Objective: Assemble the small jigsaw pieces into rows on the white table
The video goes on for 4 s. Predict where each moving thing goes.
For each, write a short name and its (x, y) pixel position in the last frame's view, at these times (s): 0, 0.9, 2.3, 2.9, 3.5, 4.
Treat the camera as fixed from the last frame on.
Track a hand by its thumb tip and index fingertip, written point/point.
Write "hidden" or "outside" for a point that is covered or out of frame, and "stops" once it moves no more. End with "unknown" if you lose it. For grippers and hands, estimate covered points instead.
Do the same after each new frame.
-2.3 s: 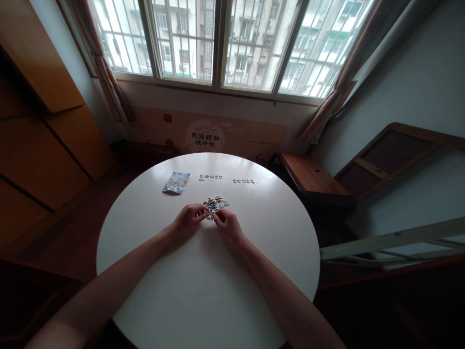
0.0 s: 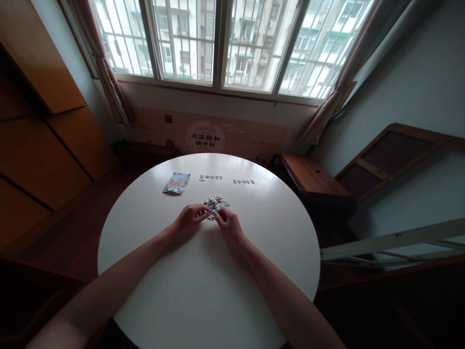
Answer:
small jigsaw piece: hidden (216, 211) (217, 210) (217, 210) (220, 209) (239, 205)
right hand: (215, 213)/(215, 218) (216, 212)/(216, 213) (217, 211)/(216, 213) (217, 212)/(216, 212) (221, 209)/(219, 211) (243, 201)/(241, 203)

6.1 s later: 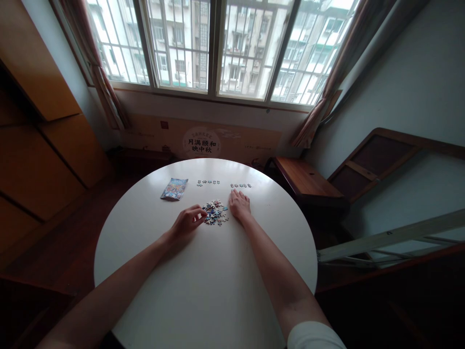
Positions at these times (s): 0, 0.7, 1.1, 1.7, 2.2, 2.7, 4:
right hand: (231, 198)/(231, 191) (233, 197)/(235, 189) (228, 205)/(226, 202) (229, 211)/(227, 209) (230, 212)/(230, 210) (232, 212)/(231, 211) (211, 219)/(213, 219)

